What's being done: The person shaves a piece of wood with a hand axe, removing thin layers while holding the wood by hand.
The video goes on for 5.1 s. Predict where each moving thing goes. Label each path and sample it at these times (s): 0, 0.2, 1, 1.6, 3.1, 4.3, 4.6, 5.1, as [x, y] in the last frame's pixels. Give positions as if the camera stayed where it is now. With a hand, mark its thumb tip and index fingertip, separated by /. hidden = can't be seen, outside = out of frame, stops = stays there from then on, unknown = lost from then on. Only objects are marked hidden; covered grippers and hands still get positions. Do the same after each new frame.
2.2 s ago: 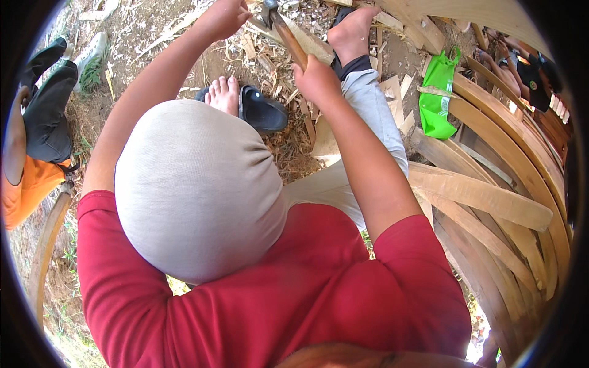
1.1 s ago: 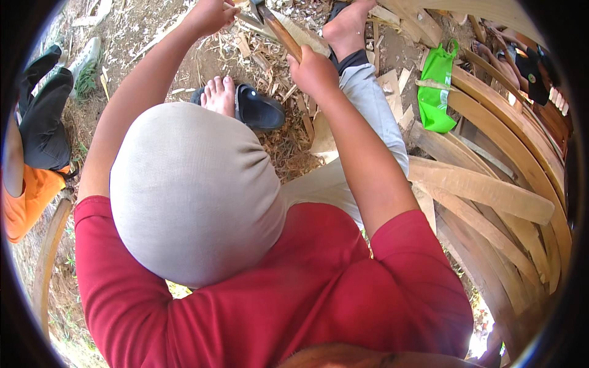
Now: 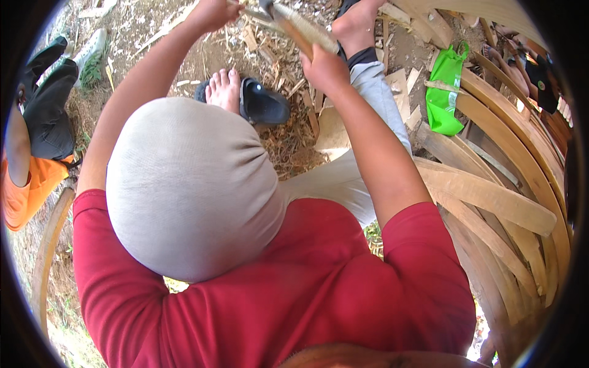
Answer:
hand axe with wooden handle: [294, 35] [302, 22] [302, 21] [290, 28] [347, 48] [378, 66] [327, 65] [301, 36]
small pale carved piece of wood: [255, 16] [258, 15] [259, 18] [252, 17] [240, 14] [297, 45] outside [254, 9]
left hand: [237, 6]/[231, 6] [237, 3]/[232, 3] [235, 3]/[230, 3] [235, 6]/[231, 6] [204, 26]/[200, 21] [237, 35]/outside outside [253, 3]/outside
right hand: [301, 52]/[314, 49] [302, 47]/[315, 44] [303, 46]/[316, 44] [304, 49]/[317, 45] [329, 73]/[329, 76] [348, 104]/[344, 103] [319, 98]/[322, 101] [298, 63]/[310, 68]

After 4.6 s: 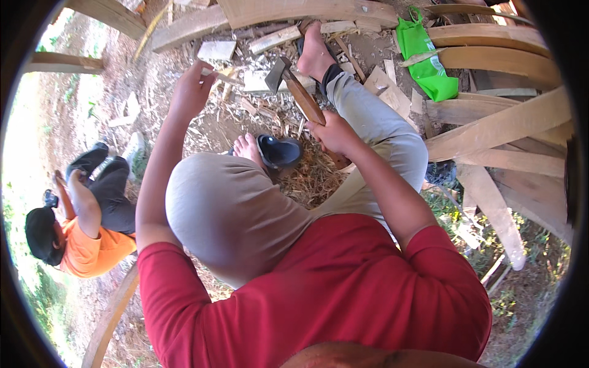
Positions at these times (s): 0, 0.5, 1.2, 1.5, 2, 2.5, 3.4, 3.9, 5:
hand axe with wooden handle: [302, 98] [278, 88] [269, 89] [272, 92] [290, 92] [292, 90] [265, 95] [267, 88] [273, 92]
small pale carved piece of wood: [222, 77] [238, 84] [242, 86] [244, 88] [235, 104] [240, 91] [244, 95] [244, 82] [252, 91]
left hand: [215, 73]/[210, 69] [235, 81]/[231, 78] [241, 86]/[236, 84] [242, 93]/[238, 89] [229, 116]/[227, 115] [236, 104]/[229, 96] [243, 97]/[246, 95] [240, 85]/[243, 88] [248, 91]/[252, 93]
right hand: [307, 124]/[315, 126] [284, 107]/[297, 107] [279, 107]/[290, 102] [282, 108]/[292, 103] [297, 110]/[308, 108] [299, 111]/[310, 111] [281, 111]/[289, 104] [280, 103]/[289, 97] [284, 109]/[295, 104]

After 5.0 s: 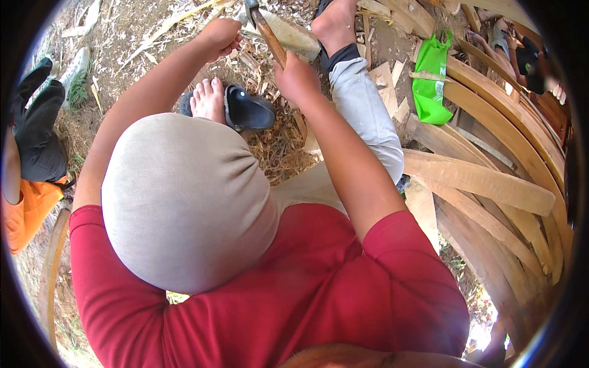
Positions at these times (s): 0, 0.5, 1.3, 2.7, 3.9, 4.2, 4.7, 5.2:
hand axe with wooden handle: [270, 39] [280, 53] [260, 37] [239, 36] [233, 36] [241, 40] [241, 32] [251, 28]
small pale carved piece of wood: [243, 28] [237, 24] [230, 33] [223, 40] [215, 40] [222, 37] [223, 37] [231, 38]
left hand: [239, 26]/[241, 30] [234, 33]/[235, 23] [228, 41]/[233, 45] [226, 44]/[224, 51] [216, 49]/[219, 52] [221, 50]/[222, 52] [226, 43]/[223, 52] [230, 45]/[227, 53]
right hand: [275, 65]/[288, 62] [263, 29]/[267, 34] [248, 37]/[255, 27] [243, 39]/[234, 19] [234, 35]/[235, 24] [247, 40]/[238, 24] [244, 36]/[241, 16] [250, 34]/[247, 15]

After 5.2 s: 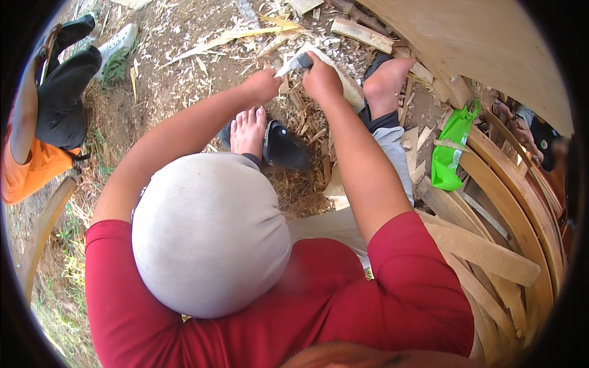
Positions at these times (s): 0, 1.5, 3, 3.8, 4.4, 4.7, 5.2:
hand axe with wooden handle: [306, 67] [302, 71] [339, 167] [423, 304] [412, 332] [414, 338] [413, 323]
small pale carved piece of wood: [284, 70] [281, 68] [259, 32] [396, 316] [378, 332] [380, 322] [370, 310]
left hand: [283, 79]/[276, 84] [279, 77]/[275, 86] [224, 46]/[249, 64] [355, 338]/[358, 318] [362, 340]/[372, 329] [365, 330]/[375, 322] [357, 316]/[370, 311]
right hand: [305, 73]/[306, 52] [299, 77]/[301, 55] [337, 133]/[331, 141] [427, 318]/[437, 293] [393, 345]/[423, 330] [393, 350]/[420, 339] [394, 329]/[423, 320]

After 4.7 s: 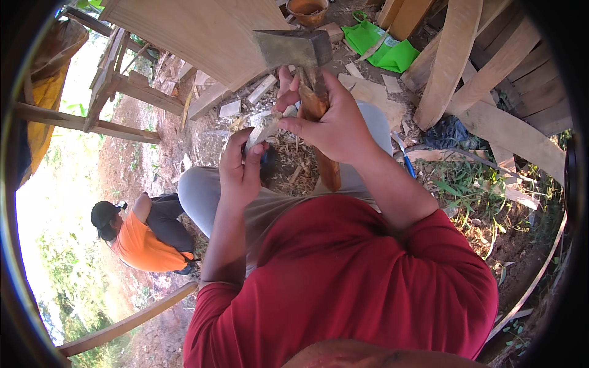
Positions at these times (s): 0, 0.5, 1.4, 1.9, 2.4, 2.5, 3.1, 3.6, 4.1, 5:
hand axe with wooden handle: [311, 95] [295, 98] [314, 101] [315, 113] [269, 146] [266, 146] [269, 154] [277, 135] [275, 147] [263, 137]
small pale carved piece of wood: [261, 132] [261, 138] [240, 131] [235, 126] [242, 121] [243, 121] [245, 122] [249, 132] [253, 119] [241, 115]
left hand: [257, 145]/[254, 134] [250, 146]/[249, 135] [233, 137]/[248, 134] [236, 138]/[245, 132] [245, 145]/[249, 137] [248, 148]/[251, 139] [262, 156]/[252, 141] [252, 149]/[250, 139] [258, 156]/[255, 141] [252, 157]/[241, 136]
right hand: [281, 122]/[290, 87] [276, 120]/[278, 89] [300, 108]/[301, 97] [300, 112]/[300, 106] [273, 159]/[263, 133] [271, 158]/[254, 128] [273, 166]/[235, 143] [279, 139]/[247, 114] [281, 157]/[241, 137] [265, 151]/[228, 130]

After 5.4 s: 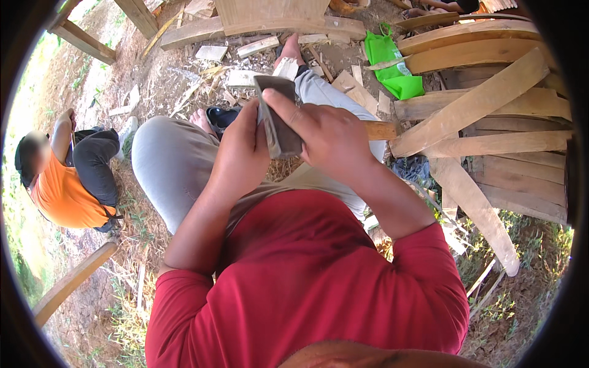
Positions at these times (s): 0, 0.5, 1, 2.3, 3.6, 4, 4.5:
hand axe with wooden handle: [304, 122] [362, 117] [372, 114] [320, 125] [317, 118] [314, 129] [317, 119]
small pale carved piece of wood: [283, 74] [268, 90] [272, 92] [276, 104] [274, 105] [269, 115] [273, 110]
left hand: [266, 119]/[267, 104] [267, 114]/[269, 107] [270, 118]/[270, 106] [274, 123]/[282, 110] [271, 130]/[276, 107] [280, 137]/[278, 107] [277, 136]/[274, 106]
right hand: [302, 125]/[276, 81] [362, 77]/[354, 86] [391, 63]/[356, 54] [284, 156]/[320, 72] [278, 159]/[285, 97] [280, 151]/[287, 87] [280, 150]/[288, 88]

